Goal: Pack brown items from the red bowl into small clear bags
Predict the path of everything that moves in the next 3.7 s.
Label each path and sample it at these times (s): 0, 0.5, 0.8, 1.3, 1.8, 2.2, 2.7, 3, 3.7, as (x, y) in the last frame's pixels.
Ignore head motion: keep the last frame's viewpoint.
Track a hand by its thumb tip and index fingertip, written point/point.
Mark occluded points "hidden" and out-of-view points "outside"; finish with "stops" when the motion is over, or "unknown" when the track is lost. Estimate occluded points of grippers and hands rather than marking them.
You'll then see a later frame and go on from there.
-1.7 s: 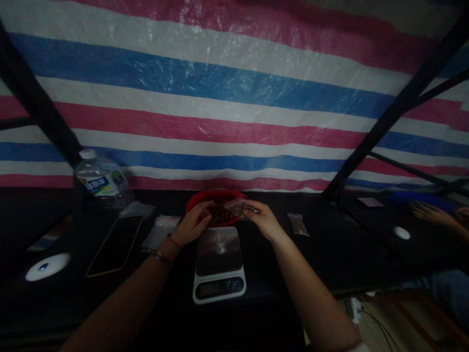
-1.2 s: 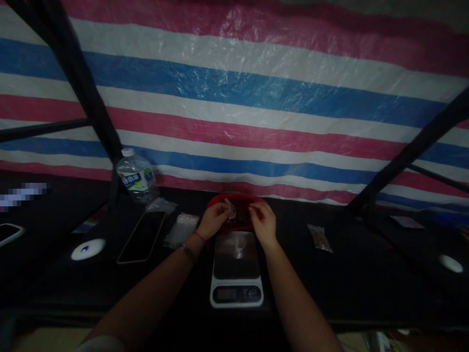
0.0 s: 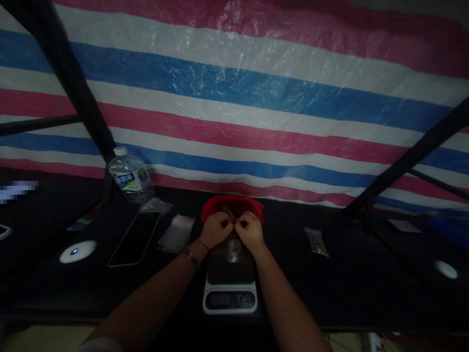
small clear zip bag of brown items: (230, 215) (233, 213) (236, 208) (243, 204) (239, 208) (238, 208) (238, 206) (241, 204) (229, 218)
left hand: (230, 222)/(229, 226) (223, 216)/(226, 219) (217, 209)/(221, 211) (218, 213)/(222, 200) (217, 215)/(221, 198) (218, 215)/(221, 198) (218, 216)/(221, 198) (220, 215)/(221, 200) (218, 216)/(221, 215)
right hand: (240, 221)/(239, 225) (242, 216)/(243, 204) (244, 213)/(244, 207) (250, 205)/(246, 198) (249, 206)/(244, 204) (248, 203)/(244, 201) (249, 206)/(244, 203) (256, 205)/(254, 203) (240, 219)/(241, 219)

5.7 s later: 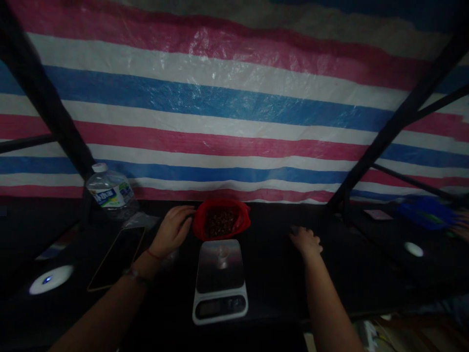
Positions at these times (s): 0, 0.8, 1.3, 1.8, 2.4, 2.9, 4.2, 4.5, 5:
small clear zip bag of brown items: (296, 232) (218, 225) (216, 223) (212, 221) (218, 223) (217, 225) (205, 212) stops
left hand: (191, 221)/(196, 213) (215, 223)/(218, 224) (217, 225)/(220, 225) (219, 227)/(221, 228) (215, 229)/(215, 233) (209, 225)/(211, 231) (198, 222)/(201, 205) stops
right hand: (292, 234)/(297, 230) (226, 215)/(226, 209) (222, 227)/(218, 222) (219, 230)/(215, 227) (227, 222)/(224, 226) (228, 220)/(228, 212) (214, 207)/(207, 204) (215, 205)/(208, 203) (218, 206)/(214, 206)

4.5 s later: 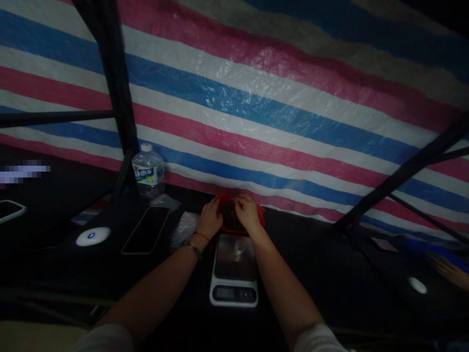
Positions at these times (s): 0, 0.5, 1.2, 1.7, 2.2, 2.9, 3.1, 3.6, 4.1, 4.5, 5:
stack of empty clear zip bags: (185, 229) (185, 229) (185, 229) (184, 235) (178, 244) (178, 258) (176, 256) (177, 260) (170, 264) stops
left hand: (218, 214)/(222, 199) (221, 214)/(222, 200) (216, 206)/(218, 200) (186, 232)/(198, 219) (180, 235)/(187, 230) (170, 268)/(171, 236) (169, 270)/(169, 232) (163, 274)/(172, 239) (160, 269)/(166, 252) (162, 269)/(166, 246) (159, 273)/(168, 251)
right hand: (238, 201)/(232, 199) (241, 203)/(236, 202) (239, 224)/(240, 216) (182, 280)/(182, 260) (183, 269)/(186, 254) (187, 275)/(185, 262) (185, 273)/(182, 257) (178, 278)/(178, 259) (177, 278)/(168, 274) (173, 284)/(163, 268) (175, 279)/(164, 269)

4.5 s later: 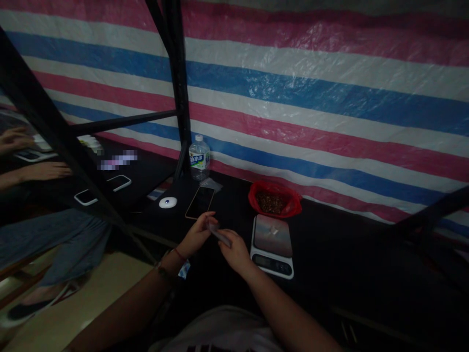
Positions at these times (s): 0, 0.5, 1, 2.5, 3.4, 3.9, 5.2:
stack of empty clear zip bags: (218, 235) (218, 233) (218, 233) (265, 278) (269, 291) (259, 268) hidden
left hand: (213, 231)/(215, 215) (212, 233)/(217, 219) (208, 233)/(213, 227) (254, 256)/(256, 258) (265, 262)/(258, 269) (261, 251)/(258, 237) (243, 202)/(242, 195)
right hand: (221, 243)/(214, 231) (223, 240)/(215, 231) (219, 243)/(217, 239) (258, 253)/(260, 262) (264, 260)/(271, 275) (266, 247)/(268, 261) (275, 232)/(273, 220)

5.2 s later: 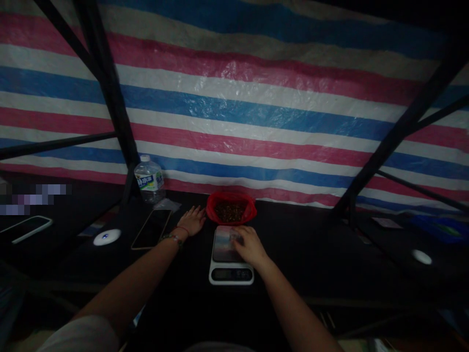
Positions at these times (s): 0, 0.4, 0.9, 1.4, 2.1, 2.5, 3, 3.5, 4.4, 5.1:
tiny clear plastic cup: (234, 238) (234, 234) (235, 231) (235, 231) (235, 231) (233, 228) hidden hidden hidden hidden
left hand: (205, 218)/(205, 211) (205, 216)/(201, 206) (207, 214)/(208, 214) (219, 224)/(221, 219) (226, 221)/(229, 214) (236, 239)/(239, 228) (231, 205)/(231, 199) (231, 211)/(232, 202) (232, 209)/(233, 203) (227, 204)/(225, 196)
right hand: (234, 241)/(232, 229) (237, 236)/(235, 235) (247, 237)/(249, 220) (245, 232)/(247, 221) (242, 211)/(234, 208) unknown

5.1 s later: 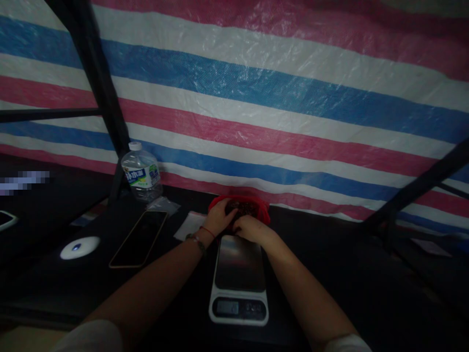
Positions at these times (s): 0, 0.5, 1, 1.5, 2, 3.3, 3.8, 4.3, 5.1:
right hand: (237, 233)/(231, 236) (242, 225)/(235, 227) (247, 208)/(241, 209) (244, 231)/(241, 231) (247, 221)/(243, 222) (209, 248)/(208, 250) (221, 216)/(219, 216) (244, 226)/(244, 224) (241, 218)/(238, 213)

